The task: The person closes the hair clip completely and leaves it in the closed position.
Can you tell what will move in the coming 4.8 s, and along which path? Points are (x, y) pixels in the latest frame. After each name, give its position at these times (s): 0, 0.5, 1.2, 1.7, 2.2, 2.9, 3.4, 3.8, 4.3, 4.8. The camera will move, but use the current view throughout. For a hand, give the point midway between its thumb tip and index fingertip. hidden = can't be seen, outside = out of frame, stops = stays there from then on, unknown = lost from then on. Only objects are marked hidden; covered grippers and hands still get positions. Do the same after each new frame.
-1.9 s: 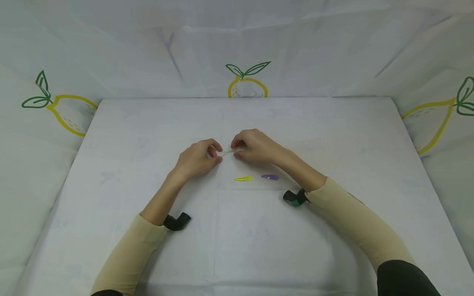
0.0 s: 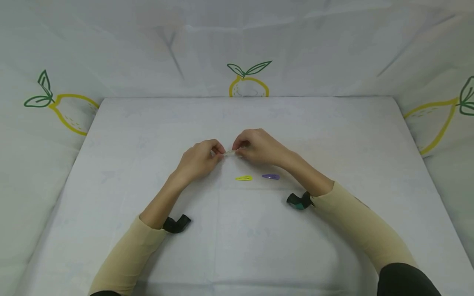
white hair clip: (230, 153) (233, 151) (239, 152) (241, 155) (244, 155) stops
left hand: (228, 156) (231, 154) (238, 155) (240, 159) (241, 159) stops
right hand: (242, 152) (245, 152) (252, 153) (255, 156) (254, 157) (255, 155) (256, 155) (257, 157) stops

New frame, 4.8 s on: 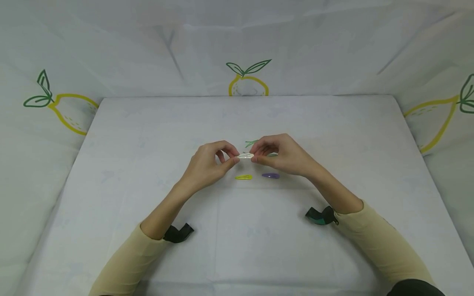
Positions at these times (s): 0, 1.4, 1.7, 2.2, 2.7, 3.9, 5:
white hair clip: (246, 155) (244, 163) (244, 164) (244, 165) (245, 167) (243, 170) (243, 171)
left hand: (243, 159) (242, 166) stops
right hand: (258, 159) (256, 166) (257, 166) (257, 168) (258, 170) (256, 172) (255, 168)

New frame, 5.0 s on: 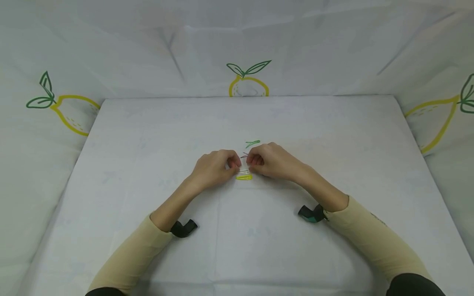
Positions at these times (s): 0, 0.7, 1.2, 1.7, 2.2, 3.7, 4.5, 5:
left hand: (242, 169) (243, 164) (244, 159) (247, 154) (248, 154) (247, 156) stops
right hand: (256, 168) (256, 159) stops

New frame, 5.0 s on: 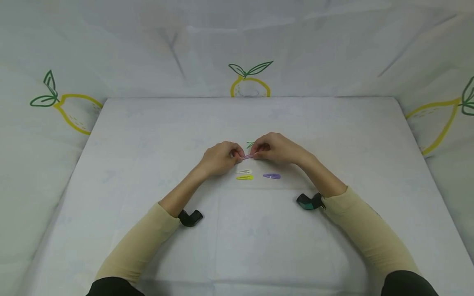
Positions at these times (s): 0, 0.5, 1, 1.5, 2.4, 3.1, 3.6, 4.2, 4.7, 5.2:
right hand: (259, 157) (260, 155) (262, 156) (263, 155) (260, 153) (260, 154) (259, 156) (257, 160) (255, 164) (254, 166)

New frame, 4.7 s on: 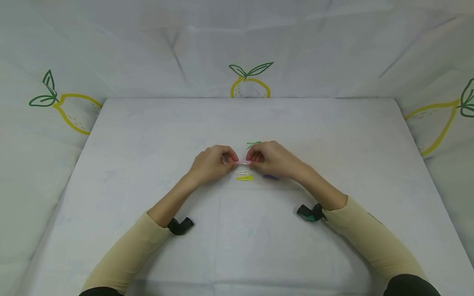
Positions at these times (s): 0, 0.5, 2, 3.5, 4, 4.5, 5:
left hand: (241, 164) (242, 166) (248, 163) (264, 158) (270, 157) stops
right hand: (255, 165) (255, 166) (261, 160) (277, 157) (280, 158) stops

